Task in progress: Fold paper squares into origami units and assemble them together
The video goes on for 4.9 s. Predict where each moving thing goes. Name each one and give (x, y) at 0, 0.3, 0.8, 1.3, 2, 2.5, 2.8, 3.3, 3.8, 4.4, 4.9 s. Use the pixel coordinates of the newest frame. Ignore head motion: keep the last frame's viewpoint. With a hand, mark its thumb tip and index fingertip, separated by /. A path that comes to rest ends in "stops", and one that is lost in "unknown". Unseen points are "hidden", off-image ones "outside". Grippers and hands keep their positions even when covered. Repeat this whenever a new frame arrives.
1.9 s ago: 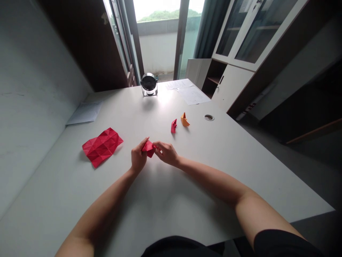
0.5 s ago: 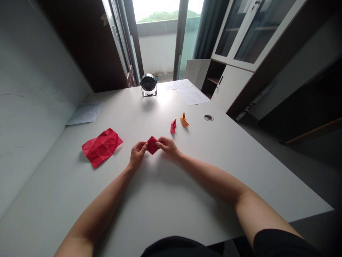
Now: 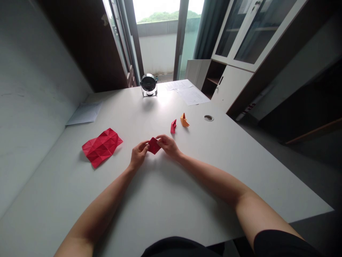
left hand: (150, 146)/(150, 141) (149, 145)/(150, 142) (151, 147)/(152, 147) (148, 145)/(149, 147) (147, 145)/(147, 142) (151, 148)/(150, 141) (150, 146)/(151, 141) (147, 143)/(148, 141) (150, 146)/(151, 147) stops
right hand: (157, 142)/(156, 139) (157, 142)/(156, 141) (155, 147)/(153, 148) (155, 145)/(156, 147) (158, 142)/(156, 142) (155, 146)/(154, 147) (155, 146)/(157, 147) (156, 143)/(158, 146) (155, 145)/(156, 147) (156, 143)/(158, 147) (159, 140)/(159, 144)

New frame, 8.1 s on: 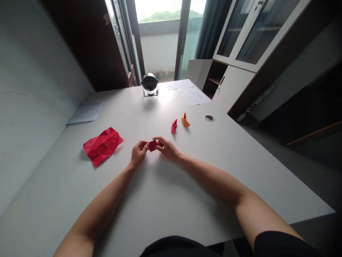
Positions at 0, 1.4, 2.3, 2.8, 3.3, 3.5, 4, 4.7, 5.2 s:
left hand: (149, 144)/(149, 145) (151, 148)/(152, 148) (147, 145)/(147, 146) (147, 145)/(147, 145) (148, 145)/(148, 145) (148, 145)/(147, 145) (143, 142)/(143, 143) (146, 143)/(143, 136) (150, 146)/(147, 136)
right hand: (157, 147)/(153, 140) (155, 146)/(155, 148) (158, 145)/(158, 147) (156, 147)/(154, 142) (155, 148)/(155, 146) (155, 150)/(156, 150) (156, 149)/(157, 150) (159, 145)/(160, 146) (160, 144)/(160, 144)

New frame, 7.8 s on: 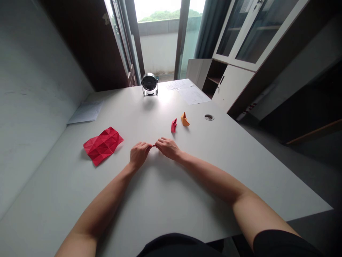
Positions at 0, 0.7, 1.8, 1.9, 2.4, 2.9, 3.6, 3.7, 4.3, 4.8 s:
red origami boat: (153, 146) (154, 141) (181, 120) (180, 120) (179, 119) stops
creased red paper sheet: (103, 146) (103, 146) (103, 146) (103, 146) (103, 146) (103, 146) (103, 146) (101, 146) (145, 141) (154, 146)
left hand: (152, 147)/(152, 148) (145, 144)/(147, 145) (145, 144)/(147, 145) (145, 144)/(147, 145) (145, 144)/(147, 145) (146, 144)/(147, 146) (128, 140)/(124, 133) (126, 141)/(120, 134) (141, 146)/(143, 138) (146, 147)/(148, 141)
right hand: (156, 146)/(157, 147) (163, 142)/(165, 144) (183, 125)/(185, 128) (183, 125)/(185, 128) (175, 128)/(175, 130) (175, 131)/(174, 127) (175, 131)/(174, 129) (173, 131)/(172, 131) (166, 135)/(164, 136) (157, 145)/(156, 138)

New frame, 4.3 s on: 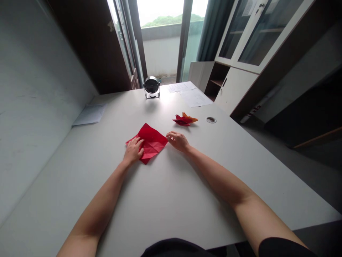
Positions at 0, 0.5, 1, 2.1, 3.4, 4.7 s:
creased red paper sheet: (148, 143) (156, 148) (156, 149) (156, 143) (162, 138) (162, 141)
left hand: (143, 148)/(145, 140) (148, 149)/(150, 143) (150, 151)/(149, 140) (148, 145)/(147, 141) (150, 147)/(153, 143) (150, 148)/(152, 146)
right hand: (168, 138)/(166, 139) (159, 147)/(158, 140) (160, 155)/(158, 139) (167, 137)/(165, 136) stops

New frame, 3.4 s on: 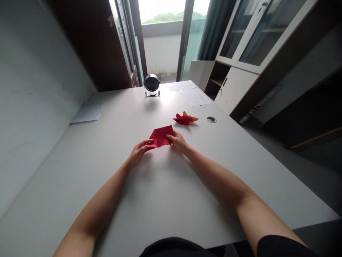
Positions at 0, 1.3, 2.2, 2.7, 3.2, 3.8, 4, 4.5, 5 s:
creased red paper sheet: (162, 137) (161, 140) (161, 144) (160, 142) (157, 140) (154, 143) (152, 141) (159, 143) (158, 144)
left hand: (149, 145)/(153, 141) (150, 147)/(151, 144) (149, 147)/(152, 147) (149, 146)/(153, 143) (149, 147)/(154, 143) (149, 144)/(152, 139) (145, 141)/(150, 137) (151, 146)/(156, 138) (159, 154)/(154, 136)
right hand: (167, 135)/(165, 134) (168, 134)/(165, 134) (167, 137)/(163, 136) (166, 135)/(160, 138) (163, 140)/(161, 141) (164, 139)/(160, 141) (165, 138)/(161, 139) (161, 143)/(162, 144) (159, 145)/(160, 144)

